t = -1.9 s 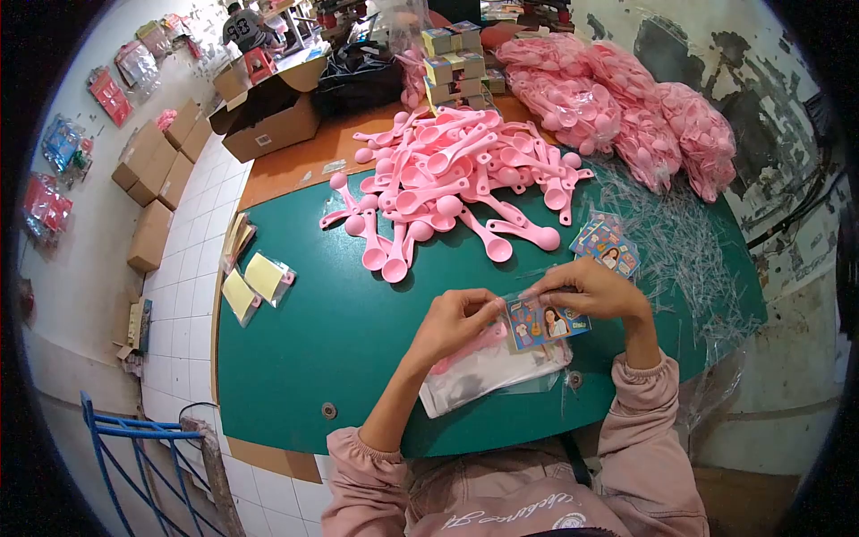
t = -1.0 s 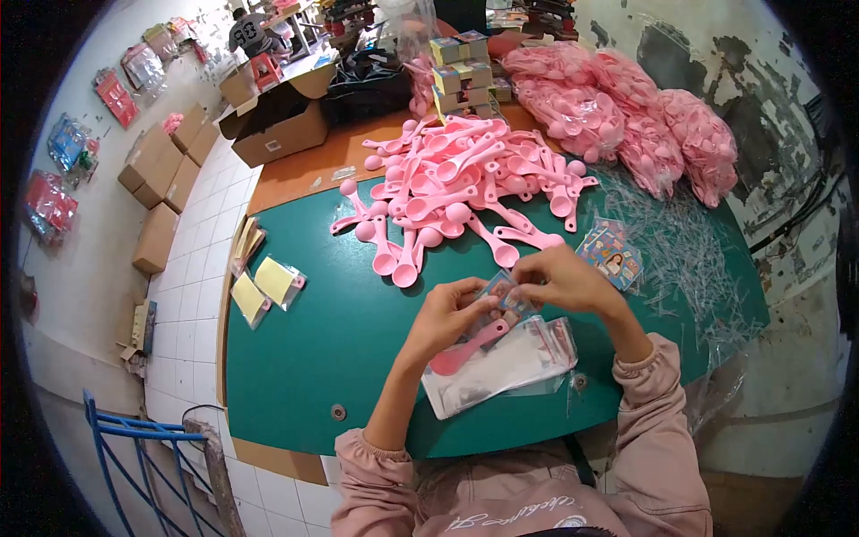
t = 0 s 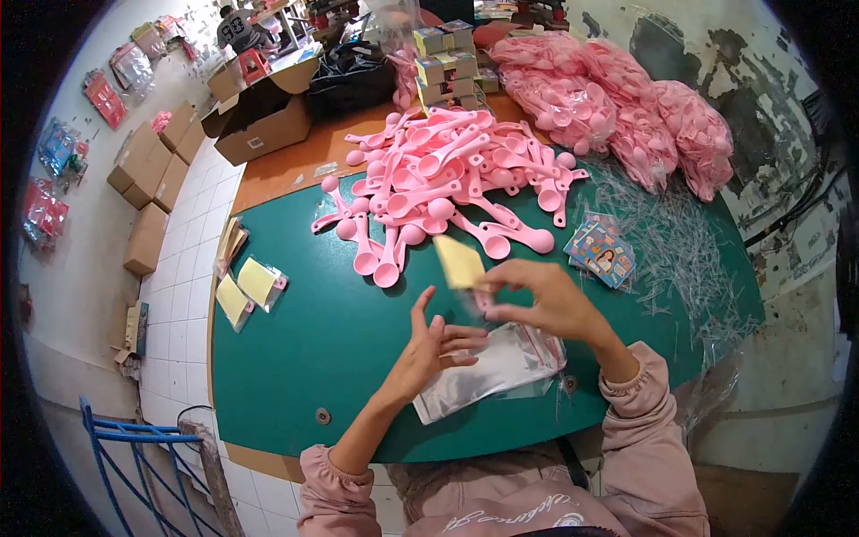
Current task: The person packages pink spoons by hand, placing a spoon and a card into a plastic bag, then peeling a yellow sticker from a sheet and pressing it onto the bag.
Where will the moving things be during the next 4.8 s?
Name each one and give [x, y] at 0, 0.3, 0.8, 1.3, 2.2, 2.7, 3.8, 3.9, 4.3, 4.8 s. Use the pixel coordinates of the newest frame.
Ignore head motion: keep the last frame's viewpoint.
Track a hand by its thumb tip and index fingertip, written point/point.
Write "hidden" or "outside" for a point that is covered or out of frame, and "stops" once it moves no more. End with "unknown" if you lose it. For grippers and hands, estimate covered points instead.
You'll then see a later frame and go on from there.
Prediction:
pink plastic spoon: [479, 293] [477, 297] [474, 303] [471, 308] [476, 298] [475, 309] [475, 309] [475, 309] [420, 315] [279, 328]
clear plastic bag: [464, 273] [451, 287] [454, 291] [453, 288] [456, 282] [451, 284] [448, 285] [448, 285] [397, 296] [264, 316]
picture card with yellow back: [459, 262] [450, 274] [454, 283] [451, 276] [453, 269] [447, 278] [445, 280] [446, 280] [393, 289] [261, 311]
pink plastic spoon: [482, 235] [482, 235] [482, 235] [482, 235] [482, 235] [482, 235] [482, 235] [482, 235] [482, 235] [514, 244]
left hand: [446, 320]/[433, 288] [445, 343]/[432, 296] [451, 340]/[430, 288] [450, 330]/[468, 321] [436, 324]/[444, 317] [452, 326]/[445, 320] [447, 320]/[436, 298] [444, 317]/[428, 291] [373, 306]/[360, 275] [495, 354]/[486, 335]
right hand: [496, 304]/[493, 281] [473, 357]/[468, 338] [465, 363]/[465, 352] [632, 212]/[629, 194] [490, 315]/[493, 303] [483, 305]/[488, 305] [484, 304]/[472, 281] [484, 303]/[471, 281] [480, 271]/[473, 258] [499, 227]/[488, 206]

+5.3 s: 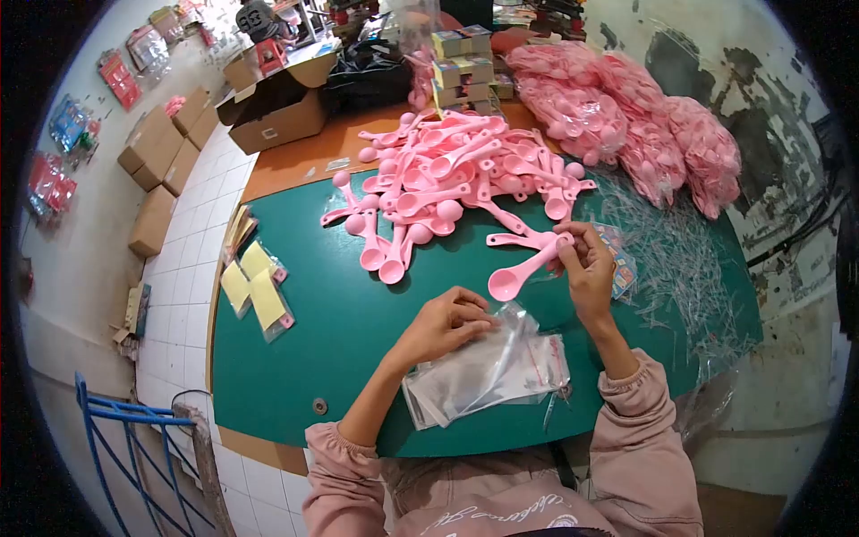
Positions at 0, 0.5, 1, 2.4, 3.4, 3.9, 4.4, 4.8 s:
pink plastic spoon: [530, 266] [528, 265] [501, 297] [493, 304] [452, 313] [461, 320] [461, 328] [469, 347]
clear plastic bag: [486, 349] [481, 325] [486, 312] [490, 299] [466, 288] [474, 298] [475, 315] [485, 336]
picture card with yellow back: [608, 267] [608, 267] [608, 267] [608, 267] [611, 257] [606, 249] [551, 265] [542, 313]
left hand: [486, 328]/[492, 321] [477, 308]/[479, 314] [484, 305]/[492, 304] [482, 264]/[511, 272] [458, 260]/[480, 274] [479, 267]/[497, 275] [490, 273]/[501, 284] [507, 299]/[510, 306]
right hand: [559, 242]/[555, 231] [557, 250]/[558, 241] [527, 265]/[534, 249] [526, 280]/[518, 258] [620, 269]/[630, 248] [635, 237]/[633, 222] [567, 243]/[564, 232] [551, 286]/[543, 274]

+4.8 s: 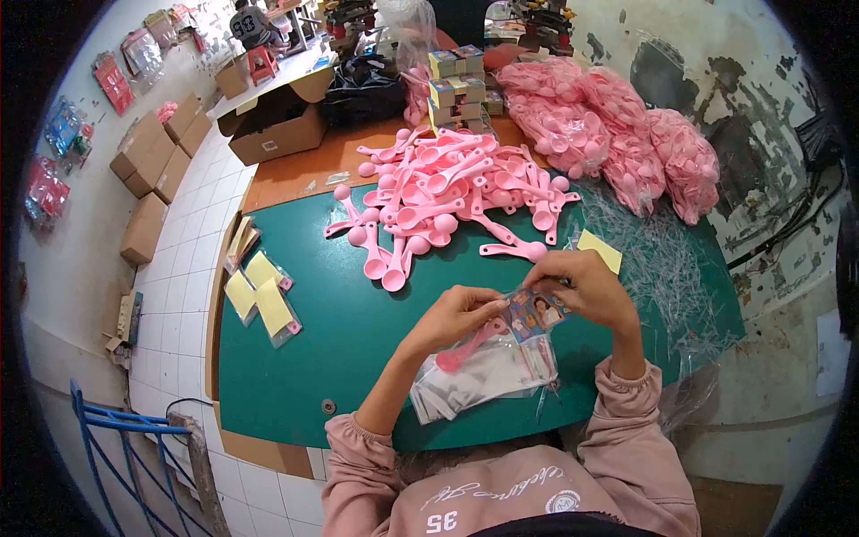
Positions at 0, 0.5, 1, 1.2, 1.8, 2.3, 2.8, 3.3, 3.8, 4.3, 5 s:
pink plastic spoon: [468, 346] [459, 357] [473, 371] [466, 362] [457, 354] [461, 351] [481, 331] [509, 278] [470, 291] [470, 299] [475, 307]
clear plastic bag: [483, 336] [478, 348] [485, 362] [481, 349] [475, 338] [471, 341] [488, 319] [502, 273] [461, 277] [459, 285] [472, 293]
picture card with yellow back: [533, 314] [517, 329] [517, 329] [512, 312] [508, 307] [494, 315] [490, 309] [494, 265] [465, 259] [462, 266] [471, 284]
left hand: [501, 303]/[503, 309] [504, 316]/[506, 322] [512, 331]/[518, 328] [501, 322]/[508, 307] [493, 315]/[497, 266] [493, 314]/[478, 254] [460, 337]/[471, 294] [453, 295]/[435, 260] [446, 313]/[446, 307] [444, 325]/[440, 305] [458, 332]/[446, 294]
right hand: [540, 291]/[533, 281] [517, 305]/[516, 294] [515, 322]/[511, 310] [525, 295]/[519, 287] [531, 294]/[526, 279] [505, 318]/[502, 304] [516, 304]/[512, 298] [510, 284]/[509, 269] [476, 293]/[484, 259] [479, 294]/[475, 272] [466, 357]/[470, 347]

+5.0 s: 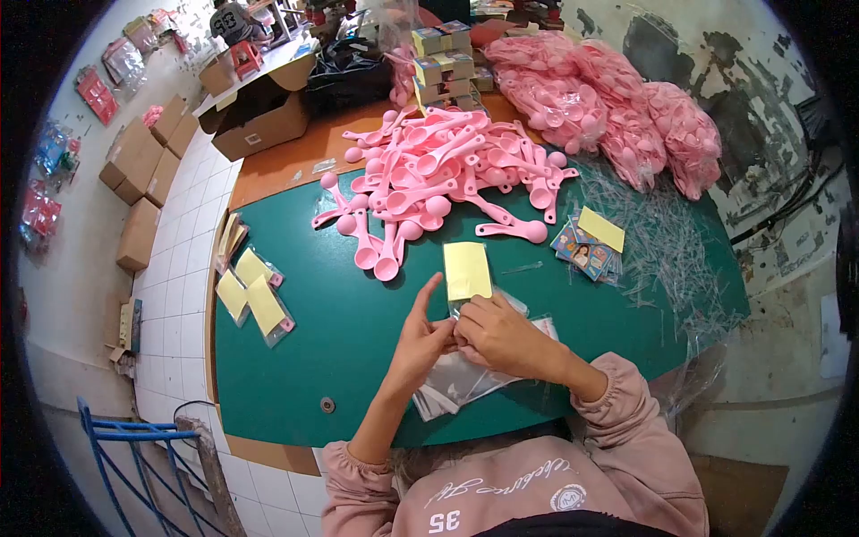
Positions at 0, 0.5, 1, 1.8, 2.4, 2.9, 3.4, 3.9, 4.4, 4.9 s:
pink plastic spoon: [473, 293] [477, 300] hidden hidden [493, 297] [491, 306] [491, 311] [489, 311] [316, 309] [309, 305]
clear plastic bag: [468, 279] [460, 282] [461, 282] [463, 287] [473, 282] [469, 283] [472, 283] [471, 283] [302, 291] [295, 289]
picture card with yellow back: [467, 270] [459, 267] [459, 272] [462, 277] [468, 271] [467, 277] [469, 276] [470, 275] [298, 285] [291, 282]
pink plastic spoon: [505, 230] [505, 230] [505, 230] [505, 230] [505, 230] [505, 230] [505, 230] [505, 230] [511, 239] [531, 256]
pink plastic spoon: [519, 230] [519, 230] [519, 230] [519, 230] [519, 230] [519, 230] [519, 230] [519, 230] [532, 232] [521, 267]
left hand: [456, 321]/[442, 281] [455, 318]/[433, 272] [461, 323]/[439, 281] [462, 330]/[445, 288] [465, 319]/[476, 314] [463, 331]/[458, 319] [461, 322]/[453, 324] [459, 322]/[454, 312] [298, 310]/[284, 297] [486, 324]/[483, 305]
right hand: [465, 348]/[469, 336] [500, 362]/[505, 348] [480, 355]/[476, 334] [488, 362]/[487, 351] [524, 324]/[521, 285] [498, 316]/[499, 311] [497, 301]/[500, 297] [497, 302]/[495, 290] [502, 245]/[497, 233] [535, 238]/[534, 223]

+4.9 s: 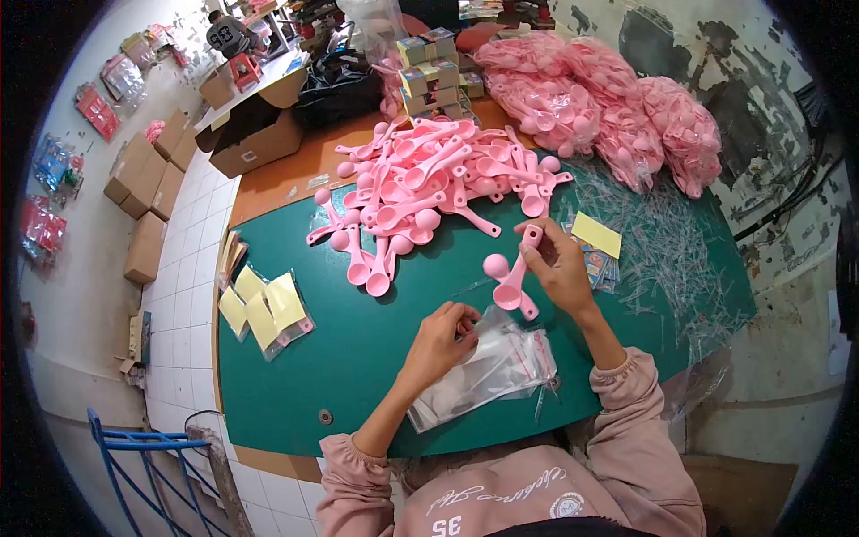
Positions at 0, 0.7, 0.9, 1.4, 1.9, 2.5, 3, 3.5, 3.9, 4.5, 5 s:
pink plastic spoon: [518, 268] [516, 298] [516, 286] [507, 298] [508, 304] [499, 302] [500, 286] [491, 301] [447, 357] stops
clear plastic bag: [476, 346] [464, 329] [463, 343] [467, 342] [466, 331] [454, 318] [470, 327] [470, 326] [461, 335] [462, 335] [459, 343]
picture card with yellow back: [596, 235] [596, 235] [596, 235] [596, 235] [596, 235] [596, 235] [596, 235] [596, 235] [596, 235] [598, 231] [526, 248]
left hand: [476, 338]/[472, 318] [456, 316]/[449, 310] [461, 319]/[453, 315] [460, 319]/[459, 313] [463, 319]/[457, 317] [436, 303]/[431, 297] [457, 306]/[457, 293] [467, 321]/[475, 326] [450, 300]/[474, 307] [454, 299]/[478, 304] [459, 305]/[481, 308]
right hand: [522, 251]/[520, 235] [514, 272]/[512, 261] [526, 255]/[524, 251] [511, 275]/[511, 267] [522, 276]/[521, 269] [506, 277]/[507, 272] [527, 259]/[539, 245] [507, 274]/[520, 259] [549, 302]/[538, 277] [627, 226]/[629, 214] [563, 232]/[559, 219]

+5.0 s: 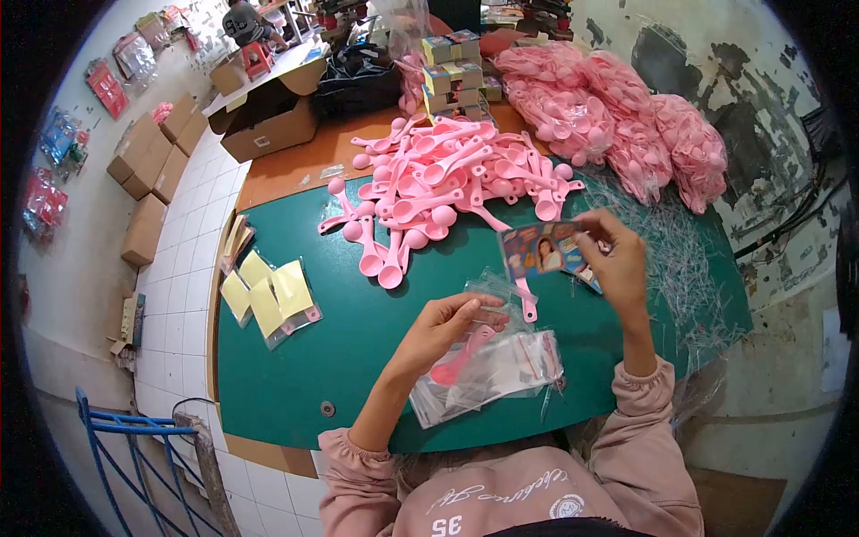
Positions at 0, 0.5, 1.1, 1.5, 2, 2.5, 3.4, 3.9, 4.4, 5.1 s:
pink plastic spoon: [460, 357] [466, 364] [481, 321] [481, 310] [473, 310] [466, 310] [480, 320] [473, 319] [473, 321] [316, 268]
clear plastic bag: [472, 338] [476, 345] [488, 311] [461, 290] [454, 293] [452, 294] [462, 305] [453, 297] [454, 297] [301, 254]
picture card with yellow back: [544, 248] [507, 325] [474, 310] [457, 275] [452, 283] [450, 279] [459, 292] [449, 291] [452, 292] [299, 250]
left hand: [477, 300]/[497, 305] [495, 316]/[499, 289] [443, 327]/[442, 278] [454, 317]/[439, 283] [444, 344]/[413, 298] [445, 336]/[415, 289] [444, 348]/[451, 320] [451, 339]/[442, 336] [446, 335]/[438, 316] [467, 321]/[458, 287]
right hand: [581, 235]/[577, 222] [525, 305]/[520, 291] [512, 305]/[511, 299] [488, 341]/[478, 311] [461, 366]/[458, 345] [484, 377]/[486, 362] [492, 339]/[490, 324] [482, 318]/[484, 315] [483, 318]/[480, 299] [542, 294]/[542, 279]

